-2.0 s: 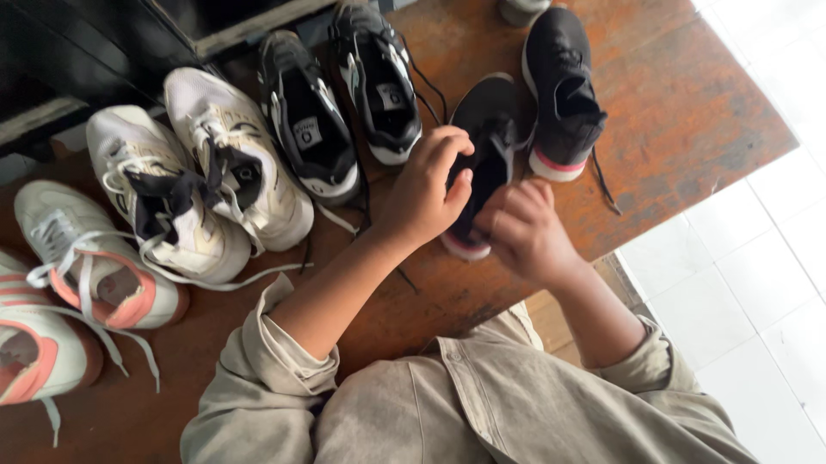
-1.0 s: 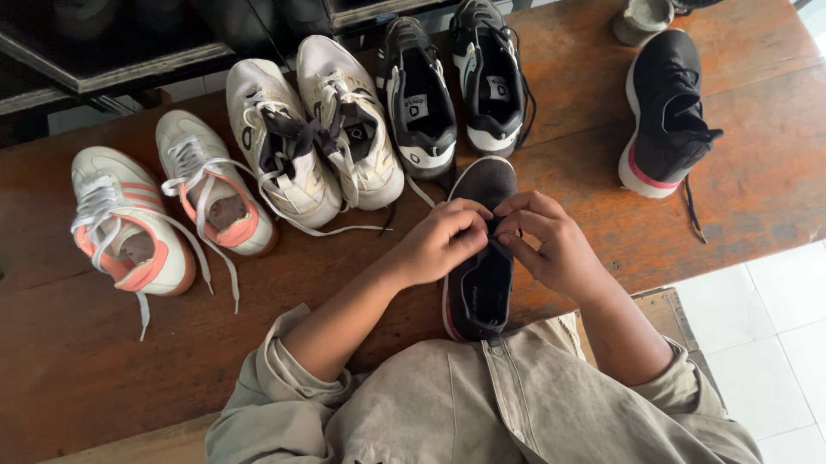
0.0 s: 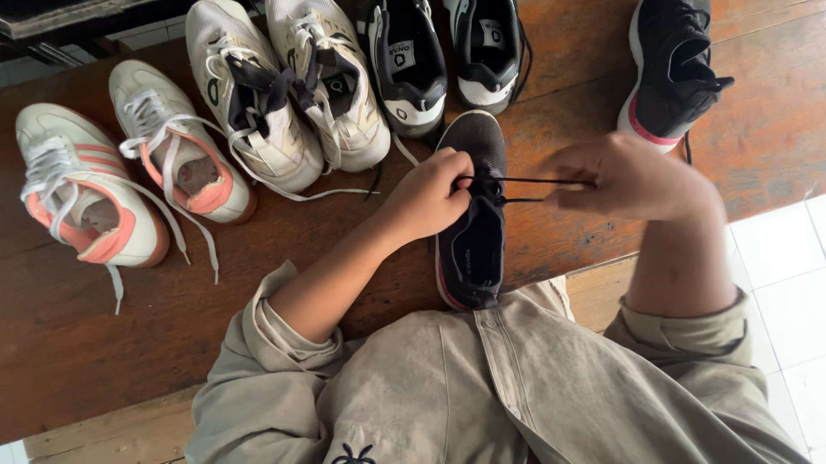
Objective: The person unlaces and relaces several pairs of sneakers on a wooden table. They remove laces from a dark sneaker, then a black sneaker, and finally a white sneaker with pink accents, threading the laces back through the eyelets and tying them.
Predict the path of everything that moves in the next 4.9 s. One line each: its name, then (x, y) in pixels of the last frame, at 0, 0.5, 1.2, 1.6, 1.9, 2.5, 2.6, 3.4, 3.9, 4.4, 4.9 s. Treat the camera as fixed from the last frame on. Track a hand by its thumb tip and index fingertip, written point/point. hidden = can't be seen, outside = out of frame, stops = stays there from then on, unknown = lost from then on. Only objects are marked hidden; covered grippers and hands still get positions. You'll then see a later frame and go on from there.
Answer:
dark mesh sneaker with pink heel (left shoe): (471, 210) (470, 206) (469, 203) (470, 206) (467, 206) (462, 205) (462, 205) (462, 193) (460, 200) stops
left hand: (467, 192)/(463, 184) (451, 212)/(446, 188) (468, 210)/(468, 182) (462, 198)/(458, 193) (457, 196)/(454, 191) (464, 162)/(460, 163) (464, 155)/(458, 163) (447, 107)/(472, 91) (432, 130)/(438, 140) (352, 176)/(307, 197) (466, 179)/(469, 163)
right hand: (552, 198)/(539, 172) (568, 193)/(569, 176) (489, 225)/(487, 165) (490, 225)/(488, 185) (483, 195)/(484, 190) (492, 157)/(483, 150) (486, 164)/(484, 151) (633, 78)/(603, 108) (582, 171)/(569, 176) (493, 173)/(479, 163) (491, 168)/(488, 162)

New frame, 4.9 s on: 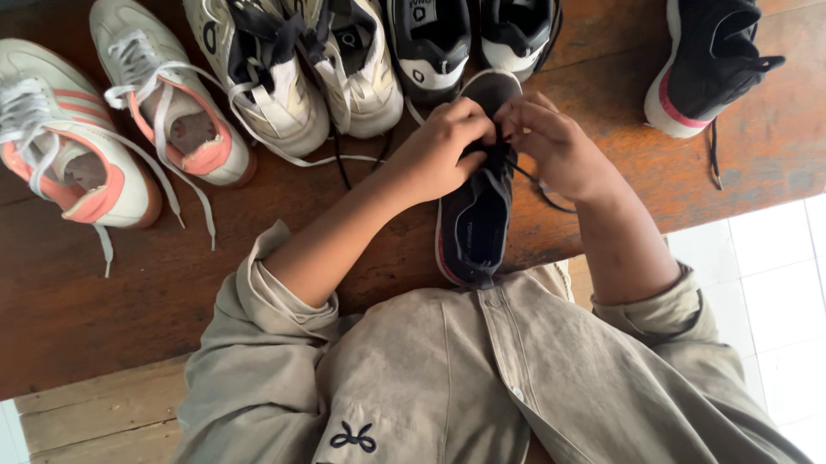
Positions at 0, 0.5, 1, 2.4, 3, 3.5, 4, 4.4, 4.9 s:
dark mesh sneaker with pink heel (left shoe): (478, 180) (477, 180) (476, 183) (486, 175) (637, 36) outside (615, 17) outside (604, 29)
dark mesh sneaker with pink heel (right shoe): (706, 61) (706, 61) (706, 61) (706, 61) (706, 61) outside (798, 37) (700, 78) (625, 140)
left hand: (481, 155)/(486, 138) (477, 133)/(469, 134) (436, 92)/(443, 139) (483, 229)/(453, 143) (578, 81)/(583, 13) (638, 19)/outside (576, 40)/outside outside (536, 157)/(578, 105)
right hand: (510, 144)/(507, 138) (509, 133)/(518, 123) (532, 106)/(522, 117) (509, 203)/(532, 118) (661, 70)/(694, 25) (679, 110)/(756, 39) (642, 151)/(717, 89) (581, 181)/(632, 142) (580, 197)/(612, 162)

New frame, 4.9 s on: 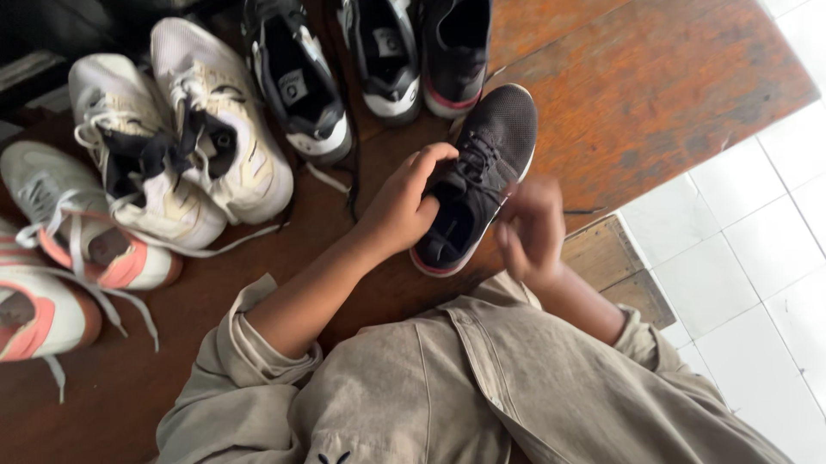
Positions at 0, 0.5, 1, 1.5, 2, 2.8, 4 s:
dark mesh sneaker with pink heel (right shoe): (475, 180) (400, 202) (386, 227) (404, 221) (402, 217) (406, 222) (410, 225)
left hand: (436, 197)/(455, 145) (378, 246)/(390, 221) (367, 232)/(375, 230) (300, 223)/(294, 213) (383, 236)/(391, 190) (389, 239)/(397, 202) (406, 216)/(396, 214)
right hand: (485, 224)/(502, 188) (415, 227)/(415, 210) (471, 222)/(467, 228) (434, 219)/(447, 200) (465, 203)/(457, 194) (455, 191)/(446, 189) (437, 179)/(435, 173)

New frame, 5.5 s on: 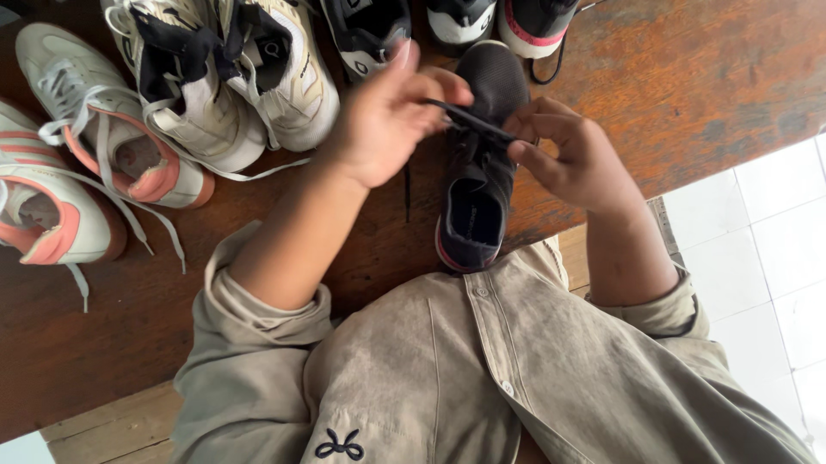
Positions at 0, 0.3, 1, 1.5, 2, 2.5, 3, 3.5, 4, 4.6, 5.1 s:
dark mesh sneaker with pink heel (right shoe): (481, 157) (482, 155) (481, 157) (486, 166) (488, 149) (489, 154) (493, 156) (496, 155) (492, 151) (517, 150) (637, 16)
left hand: (394, 47)/(409, 121) (272, 82)/(314, 157) (455, 161)/(432, 144) (528, 135)/(511, 127) outside (497, 139)/(501, 105) (541, 62)/(539, 66) outside/(641, 9) (482, 119)/(460, 122) (544, 144)/(528, 110) (646, 48)/outside
right hand: (515, 150)/(512, 140) (577, 108)/(570, 113) (505, 87)/(501, 94) (587, 29)/(559, 3) (542, 110)/(523, 103) (539, 107)/(525, 113) (552, 95)/(556, 97) (644, 102)/(610, 117) (613, 106)/(633, 92) (544, 192)/(554, 98) (685, 16)/outside

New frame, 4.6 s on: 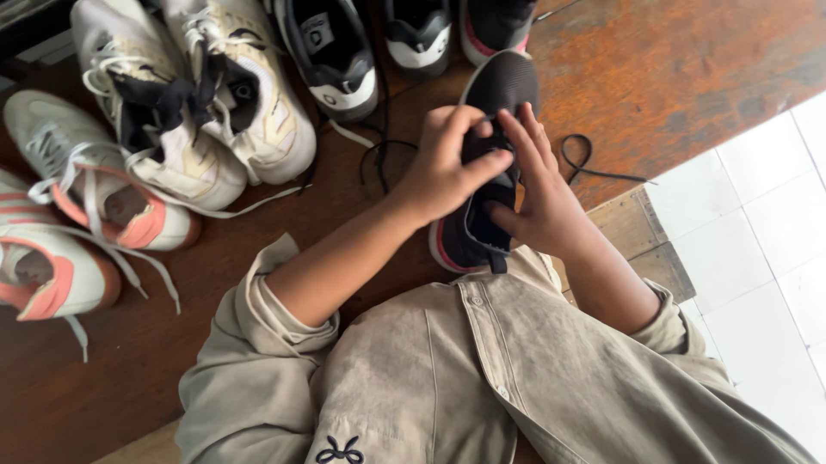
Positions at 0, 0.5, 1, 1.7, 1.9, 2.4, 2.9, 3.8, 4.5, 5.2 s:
dark mesh sneaker with pink heel (right shoe): (484, 165) (581, 32) (559, 68) stops
white sneaker with pink stripes: (45, 255) (45, 255) (45, 255) (45, 255) outside outside outside (434, 170) stops
left hand: (503, 160)/(486, 129) (589, 62)/outside (469, 99)/(468, 68) outside (13, 307)/outside (68, 310)/(46, 311) (139, 295)/(103, 292) (442, 222)/(419, 167) (413, 207)/(413, 202) (440, 215)/(433, 167)
right hand: (509, 205)/(506, 117) (624, 29)/outside (494, 80)/(486, 58) (72, 307)/outside (68, 326)/outside (98, 292)/(40, 275) (56, 310)/outside (463, 214)/(482, 188) (476, 195)/(463, 180) (454, 215)/(451, 203)

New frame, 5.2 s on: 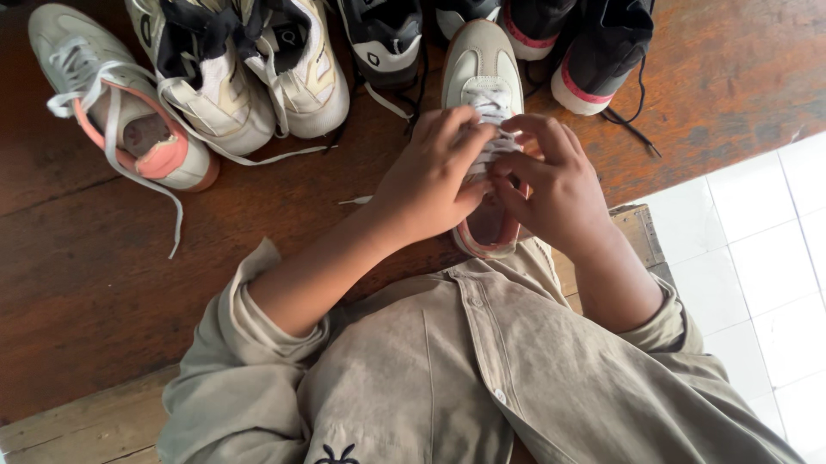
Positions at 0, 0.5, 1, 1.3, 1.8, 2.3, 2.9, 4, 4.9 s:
white sneaker with pink stripes: (484, 139) (489, 143) (490, 143) (483, 148) (454, 165) (463, 162) stops
left hand: (482, 183)/(484, 132) (478, 181)/(480, 151) (481, 184)/(472, 151) (480, 176)/(474, 160) (490, 106)/(492, 98) (464, 168)/(455, 154) (400, 106)/(375, 108) (507, 117)/(491, 111) (449, 157)/(437, 155)
right hand: (496, 184)/(497, 172) (613, 135)/(603, 152) (498, 161)/(492, 147) (503, 154)/(502, 139) (446, 180)/(451, 153) (480, 121)/(474, 111) (484, 165)/(483, 154) (494, 163)/(496, 147) (528, 134)/(526, 128)

